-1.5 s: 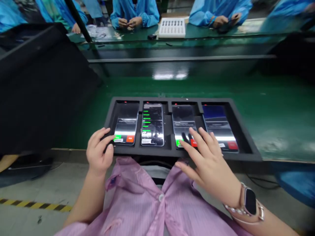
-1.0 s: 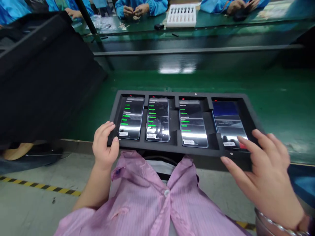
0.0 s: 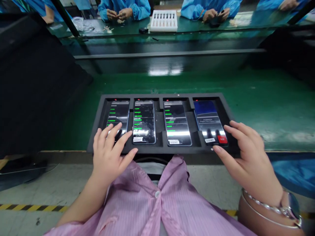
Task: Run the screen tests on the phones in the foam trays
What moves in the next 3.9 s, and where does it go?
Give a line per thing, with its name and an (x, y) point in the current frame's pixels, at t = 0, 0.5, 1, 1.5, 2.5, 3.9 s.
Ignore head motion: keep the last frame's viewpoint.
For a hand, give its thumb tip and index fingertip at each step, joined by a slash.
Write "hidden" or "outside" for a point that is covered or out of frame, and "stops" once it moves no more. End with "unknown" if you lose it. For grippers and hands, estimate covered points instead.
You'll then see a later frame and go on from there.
left hand: (134, 146)/(130, 133) (135, 145)/(131, 134) (135, 145)/(131, 133) (134, 146)/(131, 134) (135, 147)/(131, 135) (143, 136)/(135, 117)
right hand: (215, 146)/(224, 126) (217, 133)/(220, 136) (212, 134)/(217, 138) (224, 140)/(223, 133) (209, 148)/(221, 133) (175, 140)/(178, 118)

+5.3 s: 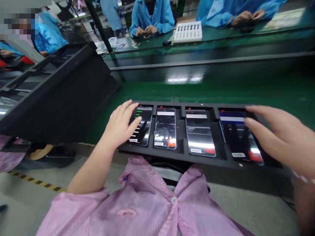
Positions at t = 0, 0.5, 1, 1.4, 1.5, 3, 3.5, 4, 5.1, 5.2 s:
black foam tray holding four phones: (182, 131) (182, 131) (182, 131) (182, 131) (182, 131) (180, 130) (184, 124) (180, 130) stops
left hand: (141, 117)/(139, 104) (162, 93)/(161, 91) (156, 98)/(160, 88) (137, 136)/(136, 123) (138, 136)/(136, 123) (129, 139)/(120, 125) (112, 136)/(98, 116) (134, 153)/(128, 137) (163, 155)/(155, 134) (164, 153)/(155, 133)

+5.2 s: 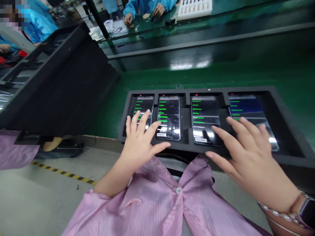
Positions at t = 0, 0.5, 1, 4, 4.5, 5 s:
black foam tray holding four phones: (186, 120) (186, 120) (186, 120) (192, 114) (191, 109) (186, 121)
left hand: (169, 144)/(159, 124) (154, 137)/(146, 120) (138, 132)/(135, 125) (2, 161)/(37, 122) (121, 129)/(119, 120) (113, 134)/(106, 127)
right hand: (209, 153)/(213, 129) (203, 149)/(210, 123) (251, 152)/(267, 123) unknown

